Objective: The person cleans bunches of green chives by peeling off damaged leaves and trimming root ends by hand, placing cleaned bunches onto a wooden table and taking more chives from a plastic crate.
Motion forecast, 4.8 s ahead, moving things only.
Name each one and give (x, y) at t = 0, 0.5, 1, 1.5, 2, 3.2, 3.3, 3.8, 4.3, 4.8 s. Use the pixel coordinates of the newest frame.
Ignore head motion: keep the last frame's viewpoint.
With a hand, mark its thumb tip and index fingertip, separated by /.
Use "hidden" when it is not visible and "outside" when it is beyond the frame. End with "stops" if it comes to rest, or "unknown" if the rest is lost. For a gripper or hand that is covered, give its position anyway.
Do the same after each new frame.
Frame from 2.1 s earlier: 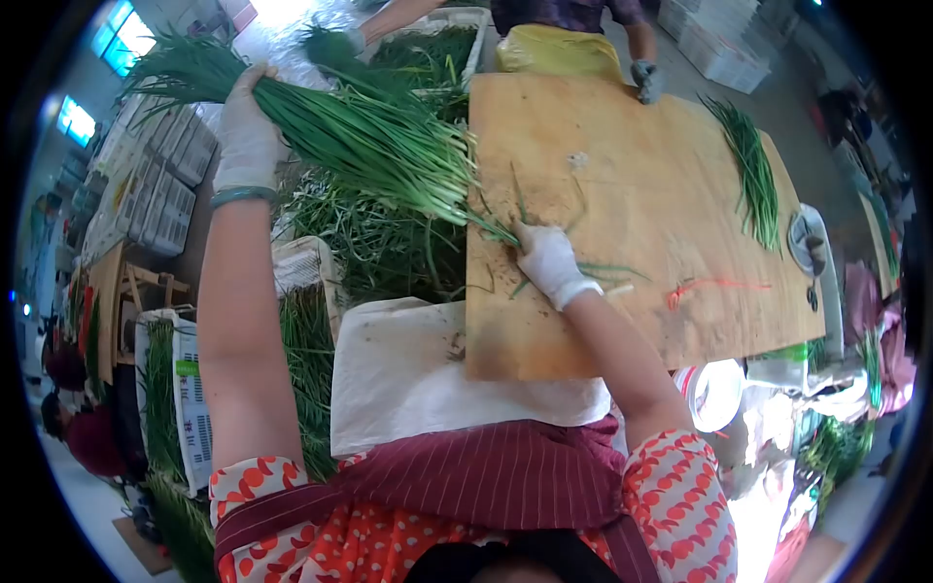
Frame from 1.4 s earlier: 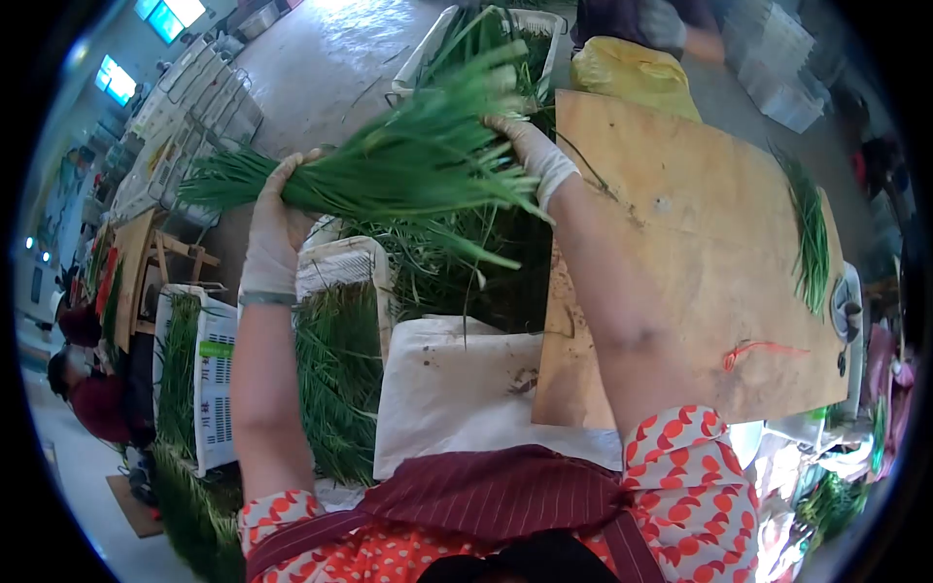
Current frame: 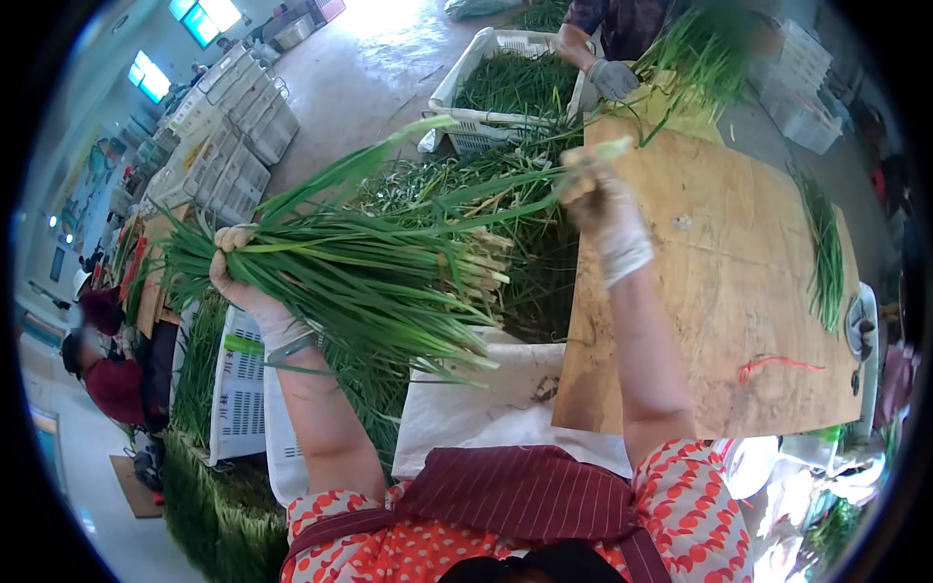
large bunch of green chives: (338, 265) (336, 283) (330, 282) (330, 280) (326, 270) (355, 253) (352, 260) (332, 261) (335, 259) (327, 273)
left hand: (221, 261)/(219, 246) (224, 268)/(224, 257) (223, 273)/(222, 260) (221, 266)/(220, 251) (219, 271)/(225, 249) (252, 251)/(252, 228) (239, 257)/(238, 236) (228, 275)/(221, 257) (228, 276)/(222, 258) (224, 283)/(217, 264)
right hand: (595, 156)/(584, 164) (453, 146)/(449, 110) (437, 155)/(431, 158) (444, 253)/(434, 227) (492, 218)/(489, 171) (519, 139)/(497, 148) (550, 130)/(531, 136) (467, 214)/(458, 193) (444, 205)/(434, 196) (544, 187)/(526, 190)

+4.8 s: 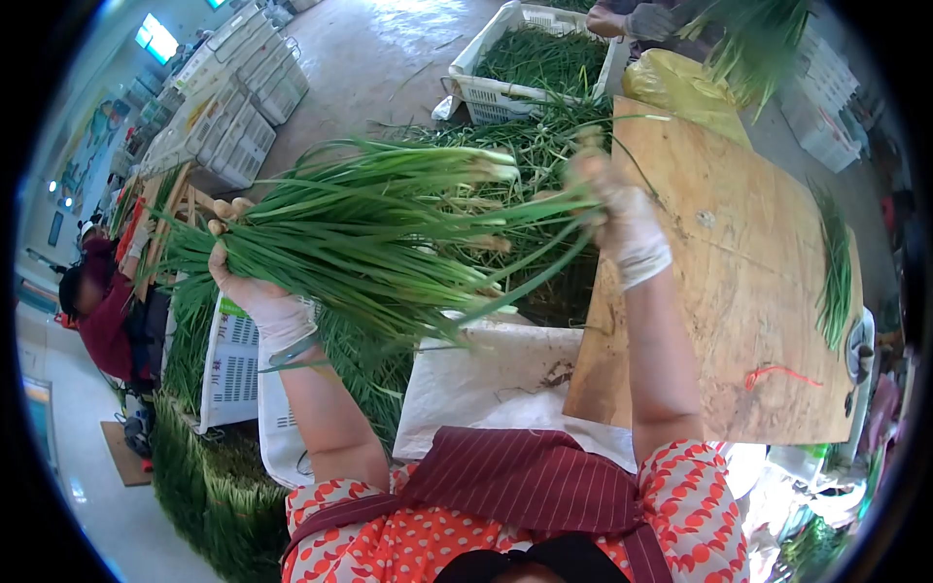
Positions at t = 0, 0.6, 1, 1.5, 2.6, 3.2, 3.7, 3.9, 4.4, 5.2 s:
large bunch of green chives: (340, 239) (337, 231) (334, 240) (334, 239) (345, 251) (337, 250) (329, 256) (329, 250) (326, 222) (295, 258)
left hand: (223, 247)/(216, 226) (222, 247)/(215, 223) (219, 255)/(212, 236) (223, 260)/(212, 239) (230, 246)/(227, 224) (222, 254)/(224, 238) (219, 261)/(219, 242) (217, 256)/(221, 242) (260, 222)/(262, 201) (196, 267)/(194, 248)
right hand: (600, 168)/(575, 168) (485, 168)/(480, 150) (506, 164)/(512, 167) (459, 180)/(446, 180) (512, 223)/(498, 263) (493, 213)/(498, 143) (602, 191)/(577, 179) (553, 182)/(559, 163) (475, 79)/(464, 88) (693, 65)/(670, 65)

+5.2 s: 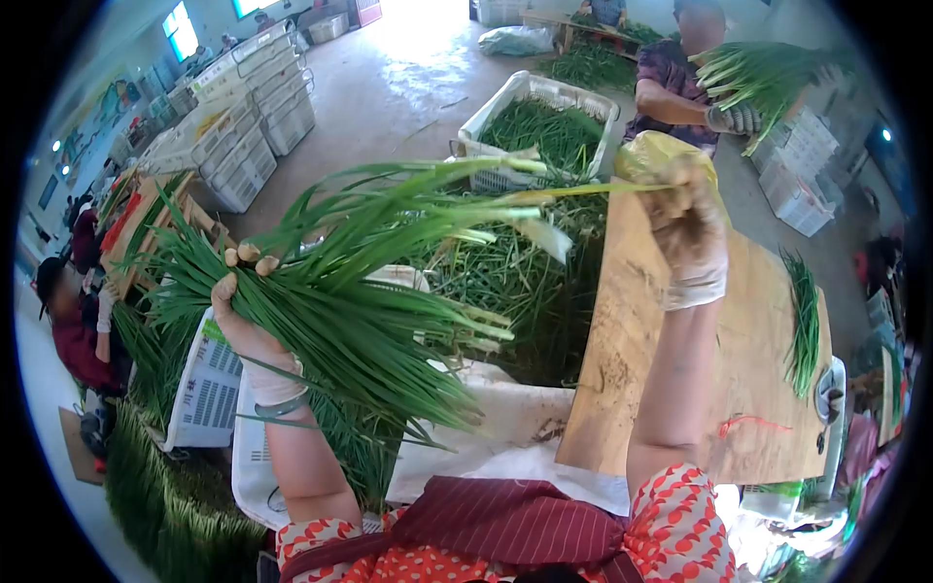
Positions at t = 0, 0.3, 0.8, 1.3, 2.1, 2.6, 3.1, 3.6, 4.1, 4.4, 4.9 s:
large bunch of green chives: (338, 294) (327, 301) (358, 292) (368, 291) (371, 283) (393, 288) (364, 292) (363, 294) (362, 288) (362, 292) (341, 300)
left hand: (234, 282)/(233, 262) (227, 290)/(226, 274) (253, 277)/(253, 260) (260, 272)/(261, 259) (263, 276)/(262, 260) (299, 274)/(299, 253) (259, 285)/(258, 271) (256, 290)/(256, 275) (261, 286)/(260, 272) (261, 295)/(258, 282) (235, 318)/(229, 300)
right hand: (701, 180)/(684, 177) (693, 189)/(688, 193) (485, 210)/(478, 193) (561, 212)/(549, 221) (474, 307)/(467, 277) (453, 324)/(452, 319) (551, 295)/(551, 277) (512, 291)/(492, 286) (506, 275)/(489, 270) (488, 287)/(476, 301) (590, 250)/(590, 231)

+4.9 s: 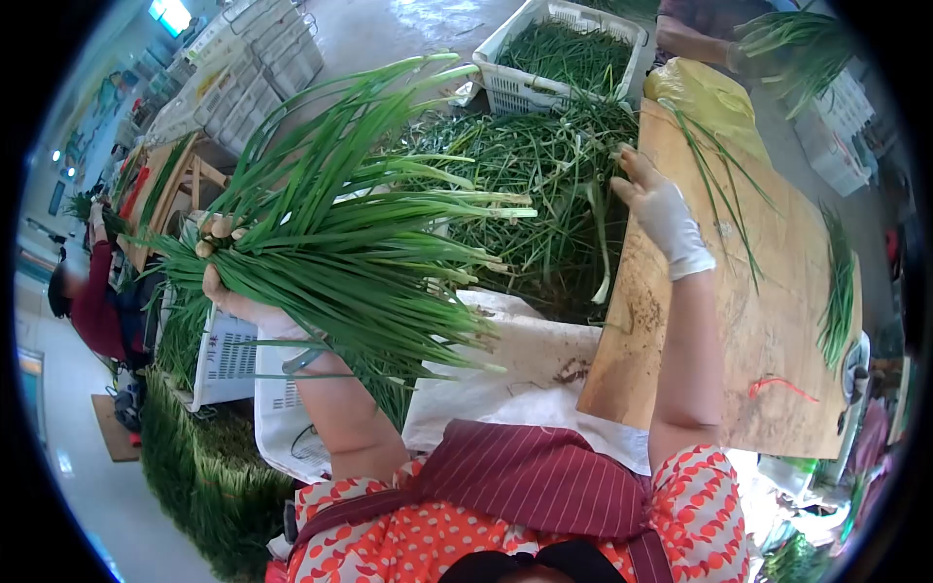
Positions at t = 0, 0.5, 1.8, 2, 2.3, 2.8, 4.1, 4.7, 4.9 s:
large bunch of green chives: (328, 238) (334, 243) (362, 244) (354, 247) (356, 246) (364, 244) (345, 253) (354, 250) (357, 246)
left hand: (213, 273)/(206, 256) (217, 275)/(208, 254) (242, 251)/(237, 228) (236, 262)/(232, 240) (235, 257)/(235, 238) (243, 255)/(239, 232) (230, 268)/(226, 246) (236, 258)/(237, 228) (244, 259)/(245, 239)
right hand: (620, 171)/(620, 150) (534, 167)/(518, 171) (538, 105)/(513, 104) (716, 108)/(696, 106) (563, 155)/(549, 138) (605, 141)/(587, 162) (537, 236)/(520, 227) (449, 303)/(435, 288) (495, 271)/(476, 267)

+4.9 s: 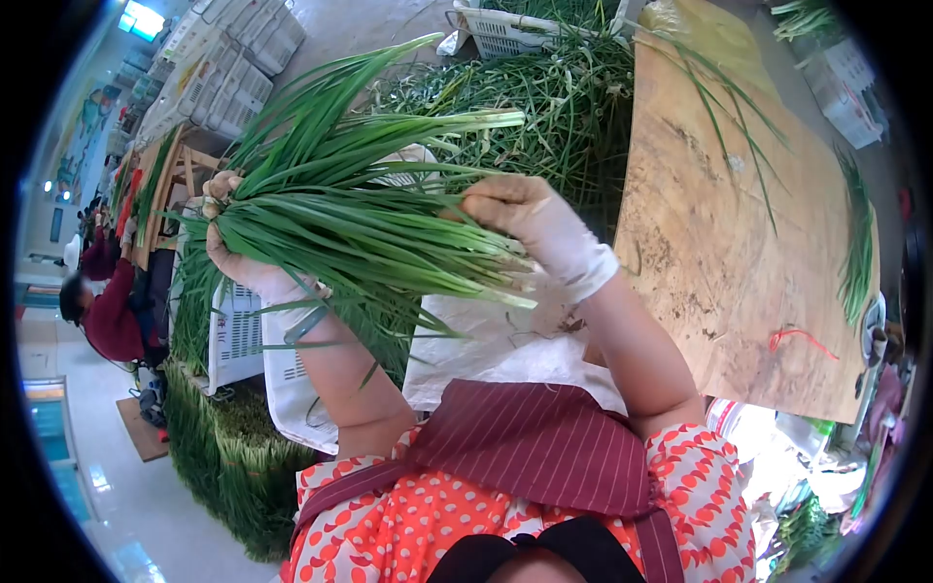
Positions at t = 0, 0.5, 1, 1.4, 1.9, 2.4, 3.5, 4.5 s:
large bunch of green chives: (328, 201) (330, 193) (330, 195) (326, 193) (355, 179) (375, 148) (348, 168) (331, 172)
left hand: (215, 233)/(213, 213) (217, 225)/(217, 207) (220, 214)/(224, 197) (220, 217)/(224, 203) (229, 175)/(232, 163) (262, 130)/(273, 112) (224, 165)/(231, 145) (202, 185)/(209, 163)
right hand: (469, 207)/(449, 206) (505, 167)/(496, 168) (648, 98)/(620, 112) (658, 84)/(645, 79) (481, 140)/(474, 136) (562, 94)/(545, 89) (490, 134)/(481, 136) (514, 122)/(496, 126)

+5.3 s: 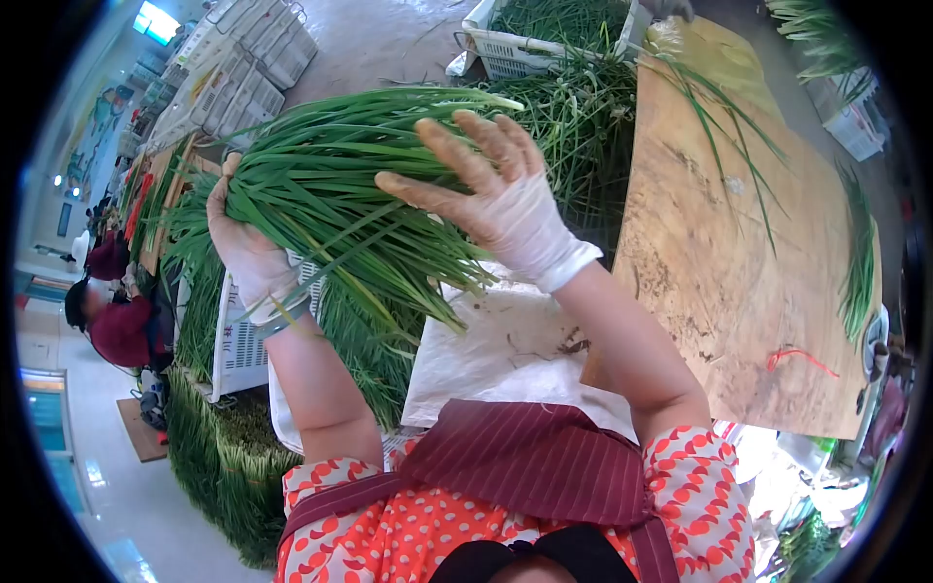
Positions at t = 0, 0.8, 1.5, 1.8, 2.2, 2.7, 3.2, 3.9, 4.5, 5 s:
large bunch of green chives: (335, 182) (343, 152) (339, 134) (362, 108) (351, 108) (364, 89) (434, 48) (416, 117) (403, 171) (404, 180)
left hand: (227, 186)/(233, 167) (233, 161)/(235, 141) (235, 139)/(245, 128) (246, 120)/(261, 101) (243, 98)/(253, 84) (247, 76)/(260, 64) outside (301, 75)/(320, 62) (295, 201)/(302, 184) (295, 216)/(302, 195)
right hand: (443, 208)/(398, 176) (531, 205)/(518, 197) (600, 175)/(594, 167) (487, 202)/(503, 162) (571, 174)/(581, 151) (514, 161)/(496, 151) (425, 120)/(492, 31) (642, 79)/(621, 56) (683, 150)/(654, 153) (526, 208)/(523, 225)

